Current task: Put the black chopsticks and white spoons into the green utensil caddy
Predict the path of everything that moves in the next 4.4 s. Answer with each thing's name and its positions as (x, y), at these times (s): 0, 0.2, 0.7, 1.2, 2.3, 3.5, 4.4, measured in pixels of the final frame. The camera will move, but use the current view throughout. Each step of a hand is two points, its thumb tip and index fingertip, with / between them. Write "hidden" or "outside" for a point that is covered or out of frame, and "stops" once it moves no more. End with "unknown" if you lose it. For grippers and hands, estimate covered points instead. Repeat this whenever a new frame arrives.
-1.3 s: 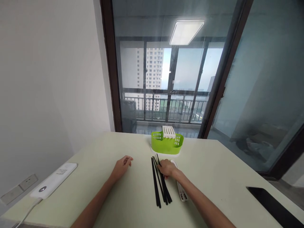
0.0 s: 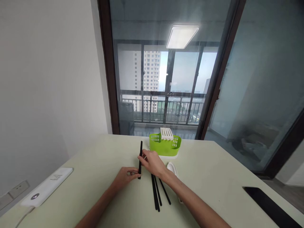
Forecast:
pair of black chopsticks: (141, 160) (140, 160) (141, 156) (161, 122) (160, 131) (159, 134) (159, 134)
pair of black chopsticks: (160, 187) (160, 187) (160, 187) (160, 187) (160, 187) hidden (142, 158)
right hand: (139, 157)/(142, 160) (139, 154)/(142, 157) (139, 143)/(146, 149) (163, 109)/(166, 116) (161, 129)/(163, 126) unknown

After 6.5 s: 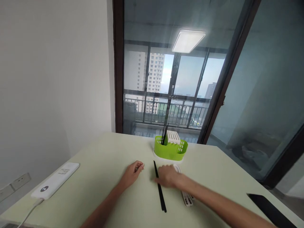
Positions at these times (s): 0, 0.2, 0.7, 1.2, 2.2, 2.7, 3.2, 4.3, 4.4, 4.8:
pair of black chopsticks: (159, 186) (158, 186) (160, 178) (163, 172) (162, 129) (169, 132) stops
white spoon: (182, 183) (182, 183) (182, 183) (182, 183) (182, 183) (182, 183) (176, 179) (167, 182) (167, 182) (167, 141)
left hand: (144, 165)/(144, 168) (144, 165)/(144, 168) (150, 161)/(154, 162) (167, 159)/(165, 157) (163, 119)/(160, 120) (162, 99)/(159, 100) (177, 171)/(170, 166) (179, 171)/(172, 166) (174, 169)/(169, 167) (170, 131)/(166, 130)

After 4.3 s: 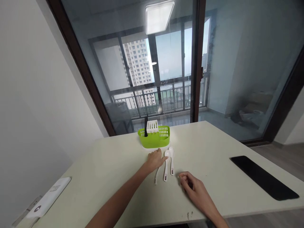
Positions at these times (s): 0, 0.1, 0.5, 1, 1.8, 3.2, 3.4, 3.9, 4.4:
white spoon: (157, 171) (158, 171) (142, 136) (139, 130) (144, 136) stops
white spoon: (166, 165) (166, 165) (166, 165) (166, 165) (166, 165) (141, 134) stops
left hand: (167, 158)/(162, 155) (163, 158)/(160, 156) (144, 126)/(142, 125) (140, 125)/(136, 123) (158, 153)/(157, 149) (139, 133)/(143, 132) (138, 136)/(142, 133) (140, 139)/(146, 133) (137, 140)/(141, 132)

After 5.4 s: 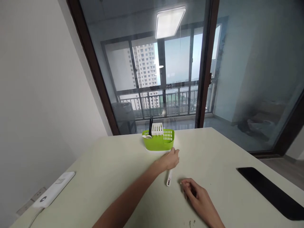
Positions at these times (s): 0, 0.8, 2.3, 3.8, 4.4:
white spoon: hidden (137, 128) (143, 134) (141, 136) (141, 136)
right hand: (183, 184)/(181, 187) (183, 184)/(181, 187) (184, 184)/(183, 188) (178, 155)/(173, 143) (184, 154)/(174, 141)

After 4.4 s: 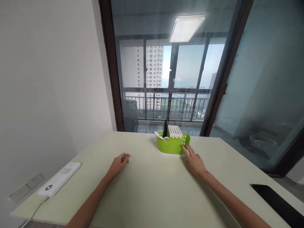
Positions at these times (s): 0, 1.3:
green utensil caddy: (172, 144) (196, 142)
right hand: (192, 160)/(183, 145) (189, 168)/(191, 157)

